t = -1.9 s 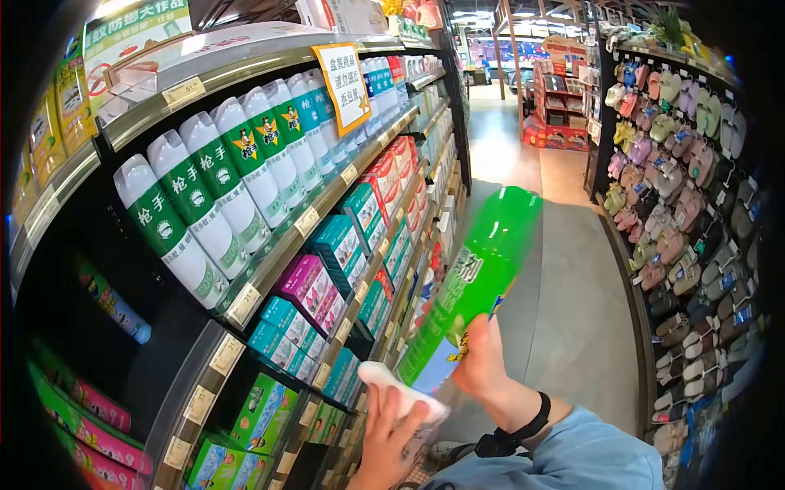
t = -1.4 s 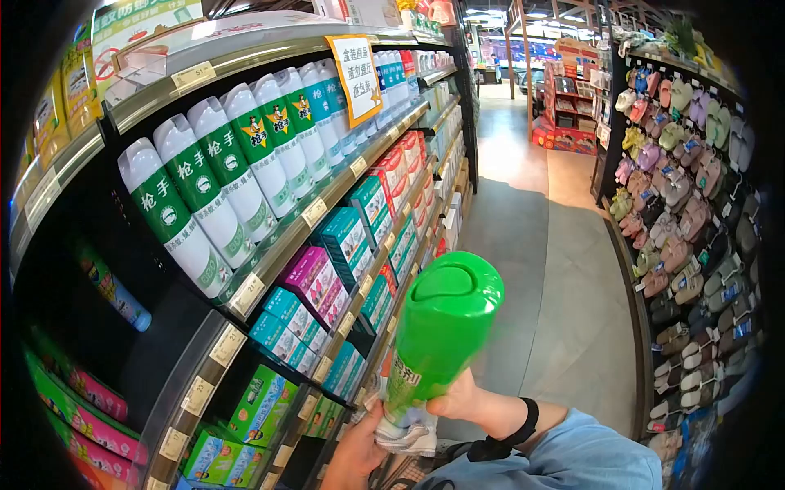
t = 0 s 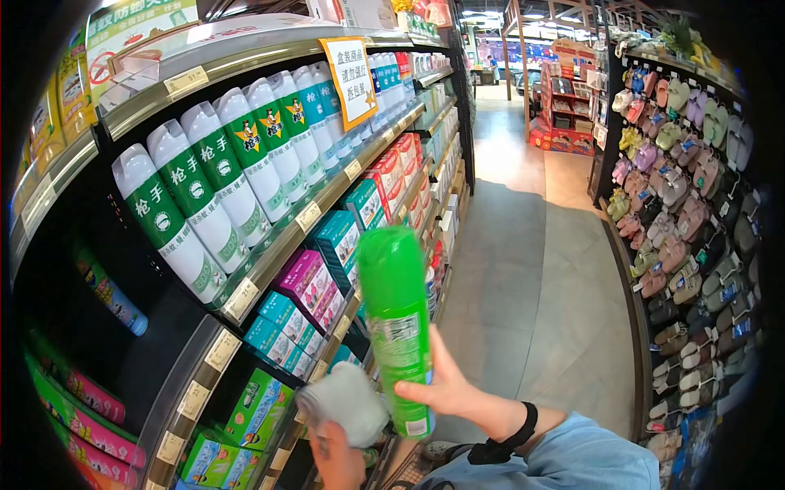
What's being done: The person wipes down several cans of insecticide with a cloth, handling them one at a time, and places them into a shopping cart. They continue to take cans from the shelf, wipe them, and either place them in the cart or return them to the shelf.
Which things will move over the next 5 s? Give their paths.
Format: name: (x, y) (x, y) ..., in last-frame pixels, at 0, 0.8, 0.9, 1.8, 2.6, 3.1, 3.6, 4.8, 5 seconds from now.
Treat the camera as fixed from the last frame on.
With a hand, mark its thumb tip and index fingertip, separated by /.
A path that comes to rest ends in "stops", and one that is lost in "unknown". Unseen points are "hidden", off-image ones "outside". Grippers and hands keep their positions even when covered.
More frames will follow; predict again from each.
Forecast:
white and grey cloth: (343, 404) (282, 372) (308, 386) (408, 446) (359, 424) (331, 423) (326, 449) hidden hidden
green and blue insecticide can: (397, 331) (353, 408) (350, 396) (382, 343) (371, 334) (355, 361) (305, 396) hidden outside
left hand: (329, 417)/(319, 395) (253, 410)/(264, 378) (298, 421)/(300, 387) (382, 425)/(366, 400) (340, 416)/(344, 398) (300, 419)/(307, 404) (332, 461)/(310, 439) unknown
right hand: (392, 385)/(402, 323) (377, 442)/(351, 397) (379, 436)/(353, 389) (426, 365)/(358, 347) (368, 408)/(380, 334) (382, 424)/(373, 351) (351, 458)/(317, 391) unknown

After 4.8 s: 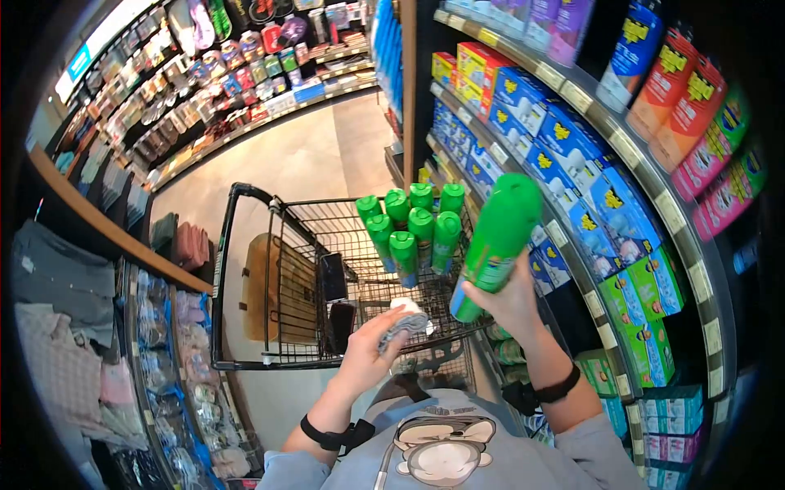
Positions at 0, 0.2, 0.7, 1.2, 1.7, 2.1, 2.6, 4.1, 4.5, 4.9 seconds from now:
white and grey cloth: (406, 323) (366, 330) (333, 329) (347, 311) (387, 298) (602, 323) hidden (757, 262) (717, 227) (665, 282)
green and blue insecticide can: (494, 249) (443, 256) (435, 262) (431, 263) (441, 261) stops
green and blue insecticide can: (748, 255) (748, 255) (748, 255) (748, 255) (748, 255) (748, 255) (748, 255) hidden (661, 329) (595, 333)
left hand: (408, 337)/(409, 314) (370, 341)/(368, 321) (335, 340)/(333, 323) (347, 321)/(350, 304) (386, 308)/(392, 290) (604, 313)/(609, 297) unknown
right hand: (469, 286)/(496, 246) (433, 281)/(451, 252) (422, 275)/(444, 257) (424, 279)/(445, 257) (444, 279)/(476, 256) (624, 324)/(629, 303) unknown

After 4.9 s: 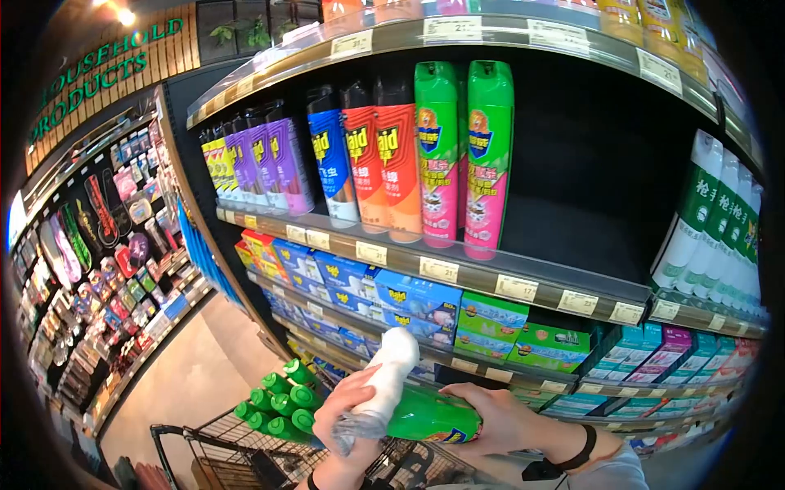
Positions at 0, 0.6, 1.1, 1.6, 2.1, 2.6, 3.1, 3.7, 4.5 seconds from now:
white and grey cloth: (380, 390) (345, 399) (414, 401) (426, 423) (416, 431) (364, 383) (426, 400) (398, 462) (333, 421)
green and blue insecticide can: (429, 416) (417, 409) (429, 383) (498, 349) (495, 378) (456, 371) (437, 374) (396, 371) (353, 385)
left hand: (381, 411)/(369, 386) (364, 423)/(355, 406) (418, 433)/(428, 414) (423, 423)/(426, 411) (401, 396)/(418, 404) (364, 395)/(361, 373) (432, 447)/(456, 420) (352, 443)/(377, 422) (352, 436)/(321, 409)
right hand: (450, 448)/(445, 393) (417, 450)/(409, 402) (419, 429)/(423, 370) (462, 401)/(462, 336) (440, 431)/(453, 360) (442, 395)/(451, 352) (477, 352)/(414, 367) (407, 364)/(369, 351) (347, 419)/(353, 375)

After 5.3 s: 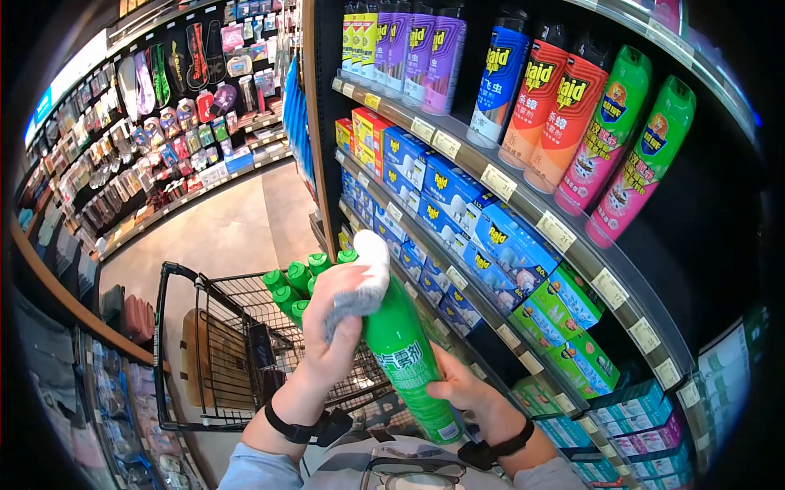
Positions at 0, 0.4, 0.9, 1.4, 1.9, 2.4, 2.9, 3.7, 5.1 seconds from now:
white and grey cloth: (363, 279) (365, 291) (420, 355) (369, 400) (318, 393) (280, 373) (270, 363) (260, 348) hidden
green and blue insecticide can: (402, 352) (423, 354) (468, 306) (421, 320) (339, 340) (337, 340) (360, 316) (362, 309) hidden
left hand: (360, 313)/(363, 275) (371, 330)/(365, 287) (405, 393)/(428, 358) (346, 364)/(374, 364) (313, 363)/(325, 363) (273, 359)/(274, 357) (262, 354)/(264, 349) (254, 340)/(254, 333) unknown
right hand: (426, 385)/(399, 343) (448, 381)/(406, 345) (479, 330)/(451, 304) (407, 374)/(390, 311) (352, 358)/(350, 307) (338, 353)/(347, 321) (358, 325)/(370, 300) (365, 326)/(391, 287) unknown

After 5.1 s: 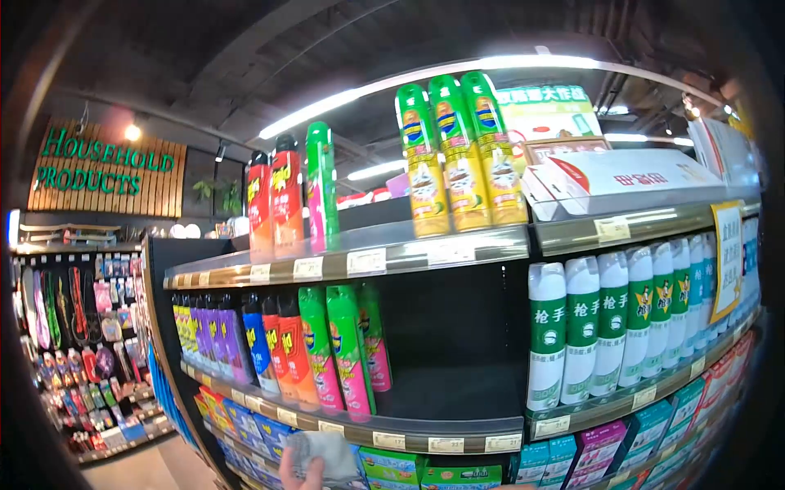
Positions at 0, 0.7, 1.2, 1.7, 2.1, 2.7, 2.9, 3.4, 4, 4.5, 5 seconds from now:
white and grey cloth: hidden (331, 449) (318, 445) (321, 343) (352, 222) (378, 203) (377, 203) (342, 249) (313, 386) (282, 426) (276, 444)
green and yellow insecticide can: (494, 147) (494, 147) (494, 147) (494, 147) (494, 147) (497, 151) (500, 147) (545, 138) (362, 448) (332, 479) (330, 479)

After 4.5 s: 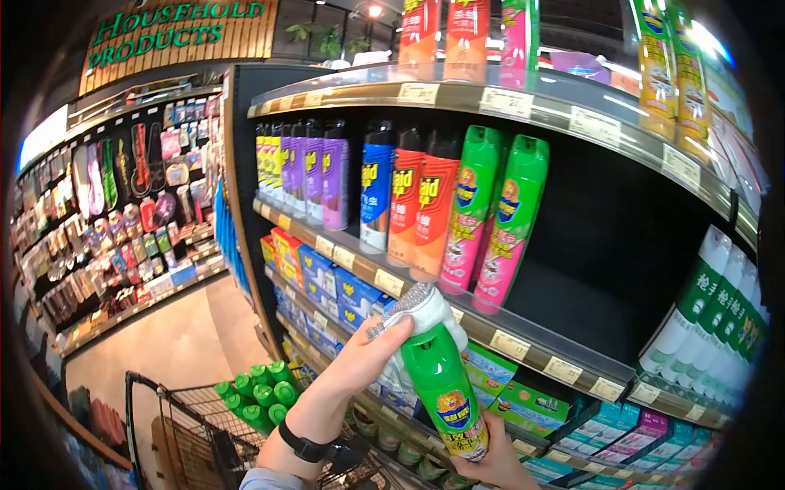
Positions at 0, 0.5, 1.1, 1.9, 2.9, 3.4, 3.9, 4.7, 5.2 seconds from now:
white and grey cloth: (423, 318) (401, 341) (357, 356) (408, 405) (317, 459) (303, 463) (238, 427) (267, 435) (249, 467)
green and yellow insecticide can: (444, 390) (442, 389) (440, 395) (448, 358) (339, 387) (312, 399) (315, 383) (283, 396) (286, 408)
left hand: (408, 322)/(428, 315) (404, 375)/(411, 345) (339, 361)/(350, 334) (416, 431)/(417, 406) (305, 432)/(322, 431) (284, 434)/(308, 437) (244, 435)/(243, 420) (278, 454)/(265, 421) (256, 473)/(253, 461)
right hand: (450, 457)/(478, 411) (444, 446)/(473, 400) (457, 449)/(482, 403) (432, 426)/(452, 380) (320, 440)/(318, 387) (298, 439)/(292, 397) (299, 407)/(313, 377) (279, 421)/(275, 391) (284, 425)/(289, 398)

